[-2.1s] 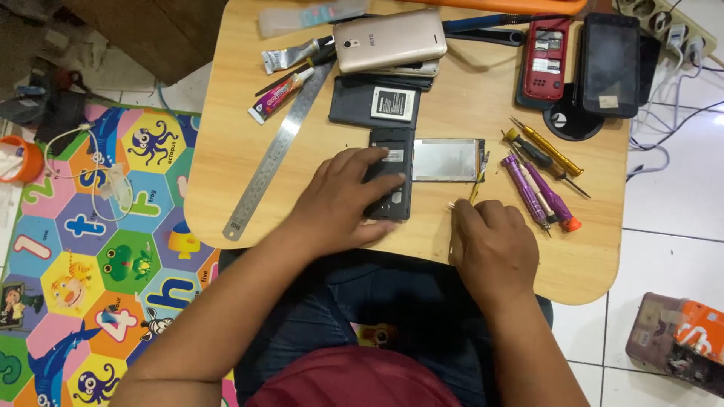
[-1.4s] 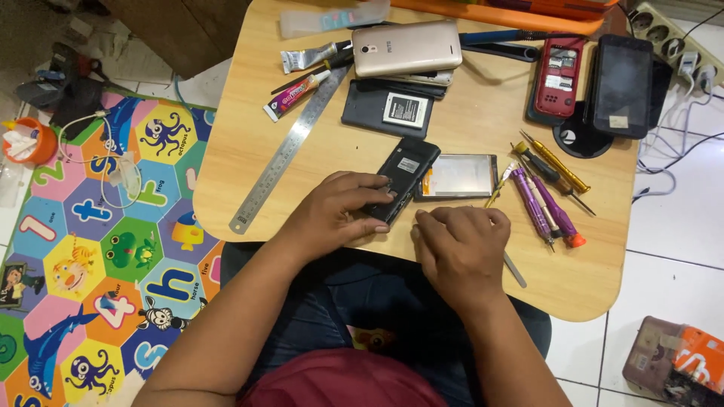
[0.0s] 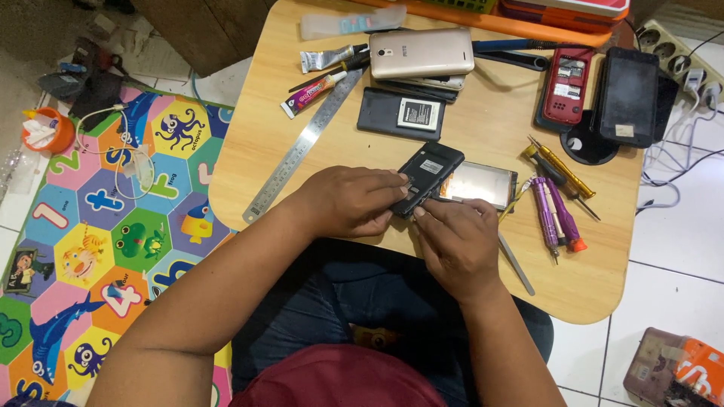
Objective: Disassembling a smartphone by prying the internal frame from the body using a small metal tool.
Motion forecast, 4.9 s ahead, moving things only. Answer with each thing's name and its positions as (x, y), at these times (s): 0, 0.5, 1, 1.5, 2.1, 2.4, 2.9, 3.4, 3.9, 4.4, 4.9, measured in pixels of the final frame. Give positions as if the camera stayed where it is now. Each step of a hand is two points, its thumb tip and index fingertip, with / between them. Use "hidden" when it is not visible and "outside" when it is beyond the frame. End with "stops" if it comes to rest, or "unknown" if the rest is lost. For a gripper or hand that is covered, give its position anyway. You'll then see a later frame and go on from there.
black smartphone body: (425, 181) (431, 178) (429, 171) (424, 169) (423, 169) (424, 167) (423, 162) stops
silver LCD panel with orange flex cable: (480, 184) (487, 197) (482, 194) (473, 198) (471, 197) stops
silver metal tweezers: (509, 256) (509, 256) (498, 245) (489, 237) (529, 235) (483, 231) (482, 221) (477, 233) (474, 252) (546, 256) (548, 230)
left hand: (390, 212)/(404, 193) (388, 208)/(412, 188) (384, 201)/(399, 183) (381, 200)/(395, 180) (382, 200)/(391, 178) (382, 199)/(391, 176) (372, 180)/(391, 171) (374, 182)/(389, 164) (377, 182)/(390, 166) (374, 181)/(389, 164) (373, 179)/(390, 162)
right hand: (414, 219)/(411, 211) (420, 217)/(411, 205) (452, 216)/(445, 203) (511, 236)/(510, 231) (538, 251)/(533, 235) (482, 236)/(480, 217) (494, 231)/(496, 224) (482, 246)/(485, 238) (479, 248)/(488, 241) (519, 249)/(539, 220) (514, 227)/(519, 217)

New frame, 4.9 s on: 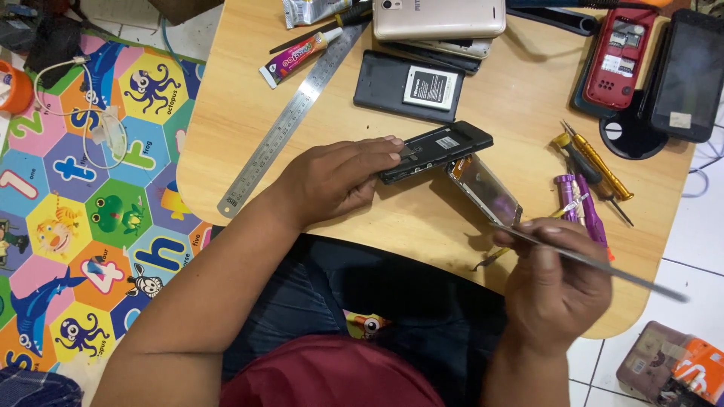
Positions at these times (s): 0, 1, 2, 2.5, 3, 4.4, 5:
black smartphone body: (436, 151) (439, 167) (441, 174) (441, 174) (441, 174) (438, 167) (444, 170)
silver LCD panel with orange flex cable: (486, 194) (496, 204) (501, 217) (501, 217) (501, 217) (490, 208) (493, 212)
silver metal tweezers: (590, 262) (505, 252) (480, 333) (477, 345) (523, 303) (466, 260) (458, 267)
left hand: (372, 171)/(393, 156) (385, 194)/(393, 179) (418, 323)/(409, 310) (409, 314)/(400, 316) (407, 237)/(403, 182) (409, 209)/(412, 167) (413, 217)/(415, 171)
right hand: (542, 246)/(549, 234) (455, 241)/(471, 233) (431, 330)/(436, 319) (447, 345)/(447, 330) (500, 292)/(503, 283) (446, 245)/(445, 239) (437, 253)/(435, 246)

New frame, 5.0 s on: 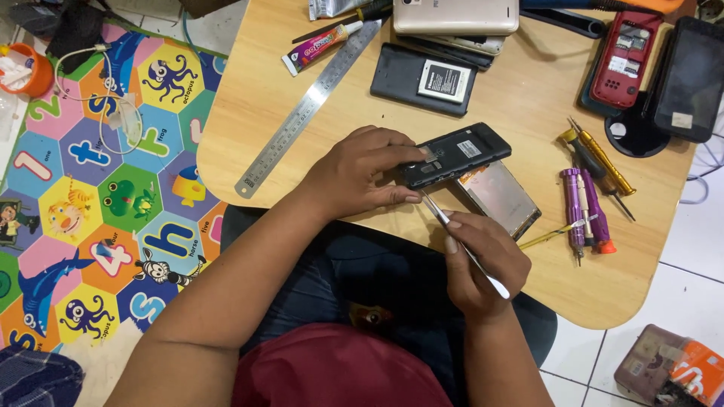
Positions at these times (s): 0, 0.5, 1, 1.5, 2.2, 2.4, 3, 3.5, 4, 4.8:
silver LCD panel with orange flex cable: (500, 199) (500, 201) (498, 204) (492, 186) (486, 198) (489, 203) (491, 204) (491, 204) (488, 194) (487, 194)
silver metal tweezers: (466, 246) (462, 242) (445, 238) (483, 222) (497, 250) (480, 254) (473, 243) (467, 241) (481, 240) (490, 247)
left hand: (423, 201)/(427, 157) (424, 200)/(428, 157) (416, 183)/(427, 154) (416, 197)/(426, 165) (415, 189)/(428, 165) (415, 188)/(428, 165) (415, 184)/(428, 162) (417, 183)/(429, 161) (416, 184)/(428, 162) (413, 176)/(426, 158)
right hand: (447, 233)/(445, 227) (444, 233)/(443, 227) (429, 228)/(427, 219) (449, 210)/(444, 203) (470, 233)/(467, 224) (456, 237)/(454, 231) (458, 227)/(454, 221) (452, 226)/(449, 215) (459, 218)/(455, 211) (465, 234)/(463, 223)

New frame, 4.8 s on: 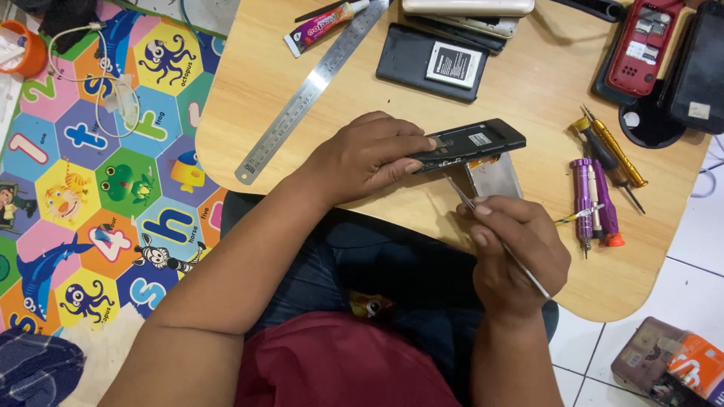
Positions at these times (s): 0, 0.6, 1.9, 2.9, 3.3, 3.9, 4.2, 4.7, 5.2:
black smartphone body: (466, 145) (464, 145) (458, 144) (471, 147) (474, 150) (474, 151) (472, 155) (452, 149) (451, 144)
silver LCD panel with orange flex cable: (496, 183) (495, 183) (491, 183) (497, 189) (501, 186) (500, 190) (493, 199) (488, 209) (489, 203)
silver metal tweezers: (499, 237) (457, 225) (449, 237) (492, 239) (508, 233) (522, 229) (525, 234) (556, 232) (581, 248)
left hand: (420, 163)/(434, 144) (423, 170)/(436, 146) (425, 183)/(418, 159) (430, 179)/(435, 157) (428, 173)/(437, 157) (430, 174)/(435, 155) (425, 183)/(438, 155) (422, 193)/(442, 145) (459, 182)/(477, 119)
right hand: (474, 224)/(471, 212) (433, 207)/(436, 203) (438, 207)/(438, 193) (481, 226)/(483, 223) (486, 215)/(495, 214) (499, 204)/(501, 206) (507, 210)/(504, 211) (536, 216)/(540, 212) (568, 222)/(569, 222)

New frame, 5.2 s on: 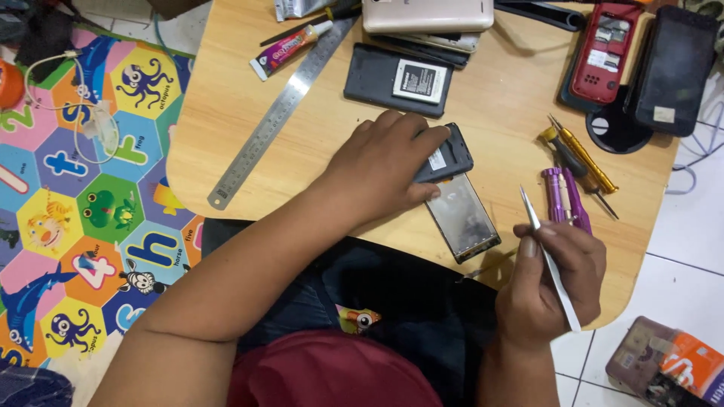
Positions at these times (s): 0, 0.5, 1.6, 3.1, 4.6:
black smartphone body: (421, 158) (414, 171) (416, 189) (416, 191) (425, 190)
silver LCD panel with orange flex cable: (462, 216) (458, 221) (465, 197) (455, 164) (459, 156)
silver metal tweezers: (550, 260) (561, 247) (466, 226) (473, 217) (465, 216)
left hand: (431, 195)/(444, 133) (378, 227)/(391, 170) (376, 215)/(426, 211) (416, 233)/(450, 182) (426, 238)/(457, 173)
right hand: (536, 234)/(537, 234) (539, 287)/(552, 249) (460, 232)/(483, 196) (498, 236)/(482, 215) (480, 225)/(472, 218)

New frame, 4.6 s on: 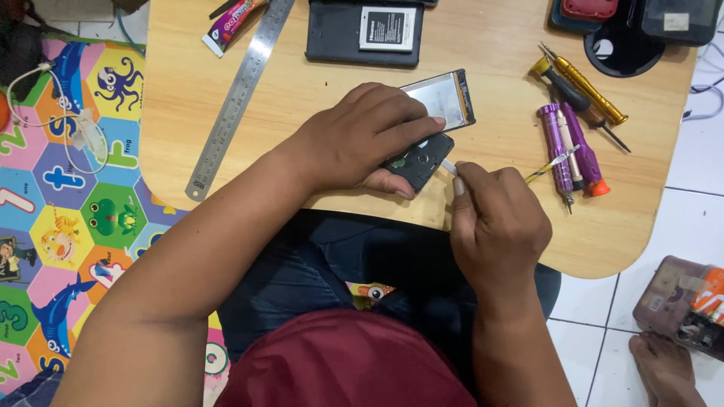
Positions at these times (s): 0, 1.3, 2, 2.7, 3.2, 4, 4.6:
black smartphone body: (405, 147) (407, 140) (411, 140) (418, 138) (417, 134) (410, 133) (420, 129)
silver LCD panel with orange flex cable: (438, 102) (441, 84) (437, 83) (435, 81) stops
silver metal tweezers: (451, 168) (434, 176) (444, 175) (454, 173) (458, 169) (455, 166) (467, 164)
left hand: (413, 199)/(438, 123) (410, 197)/(445, 110) (408, 182)/(440, 113) (427, 178)/(443, 104) (434, 178)/(447, 106) (435, 173)/(441, 105) (454, 164)/(449, 97)
right hand: (469, 176)/(460, 170) (442, 181)/(438, 177) (459, 187)/(457, 183) (464, 180)/(458, 175) (465, 172)/(465, 177) (465, 171)/(461, 169) (474, 163)/(474, 168)

